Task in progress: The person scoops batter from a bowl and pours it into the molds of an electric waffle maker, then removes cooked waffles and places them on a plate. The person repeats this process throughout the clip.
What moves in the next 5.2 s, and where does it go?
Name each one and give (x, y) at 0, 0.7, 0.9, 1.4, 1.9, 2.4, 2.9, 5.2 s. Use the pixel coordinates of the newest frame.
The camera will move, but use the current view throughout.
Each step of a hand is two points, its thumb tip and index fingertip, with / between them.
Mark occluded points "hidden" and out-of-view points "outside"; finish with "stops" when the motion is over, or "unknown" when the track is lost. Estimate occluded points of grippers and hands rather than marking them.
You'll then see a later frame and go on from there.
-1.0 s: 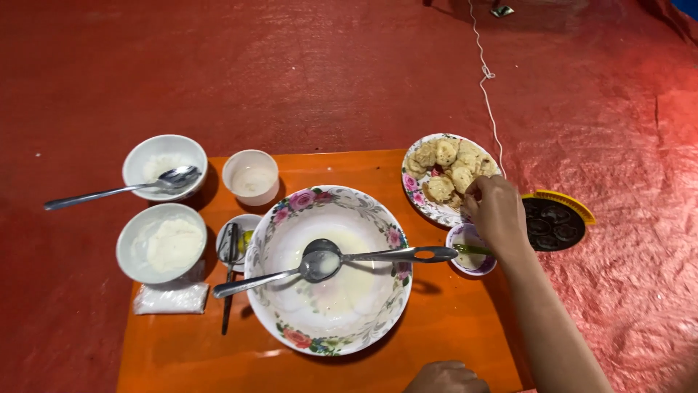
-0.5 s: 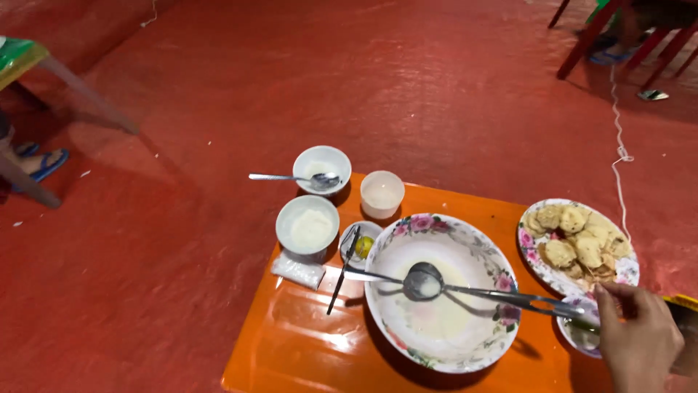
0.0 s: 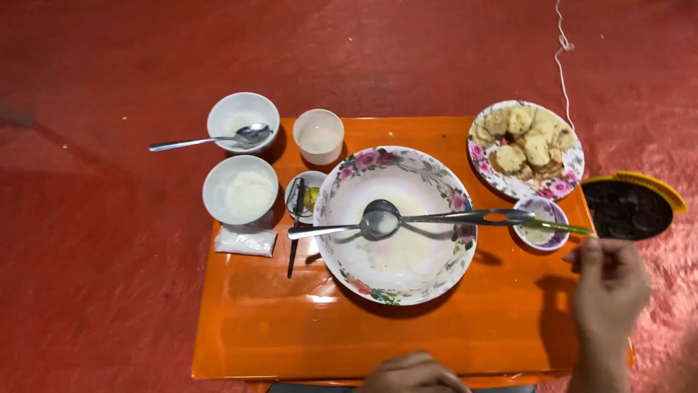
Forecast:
metal spoon: (347, 227) (355, 229) (348, 226) (326, 221) (341, 226) (358, 224) (358, 228) (351, 230)
long metal ladle: (442, 218) (450, 210) (447, 211) (442, 235) (454, 208) (450, 213) (456, 229) (447, 234)
left hand: (455, 390)/(466, 392) (308, 224)/(300, 258) (297, 226)/(304, 253) (265, 243)/(280, 269) (288, 241)/(297, 271) (318, 229)/(325, 237) (311, 231)/(317, 253) outside
right hand: (593, 236)/(589, 248) (476, 221)/(480, 232) (476, 207)/(476, 209) (464, 221)/(467, 218) (484, 190)/(489, 199) (479, 204)/(485, 212) (543, 215)/(546, 220) (683, 270)/(683, 268)

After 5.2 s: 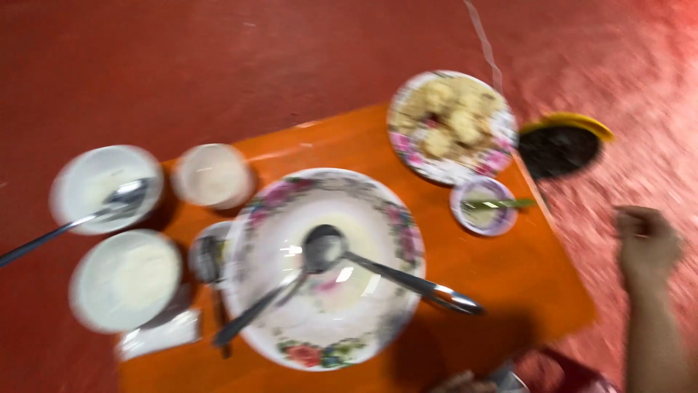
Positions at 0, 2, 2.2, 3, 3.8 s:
right hand: (618, 213)/(617, 210) (546, 228)/(544, 232) (539, 228)/(534, 234) (544, 229)/(540, 236) (549, 232)/(545, 234)

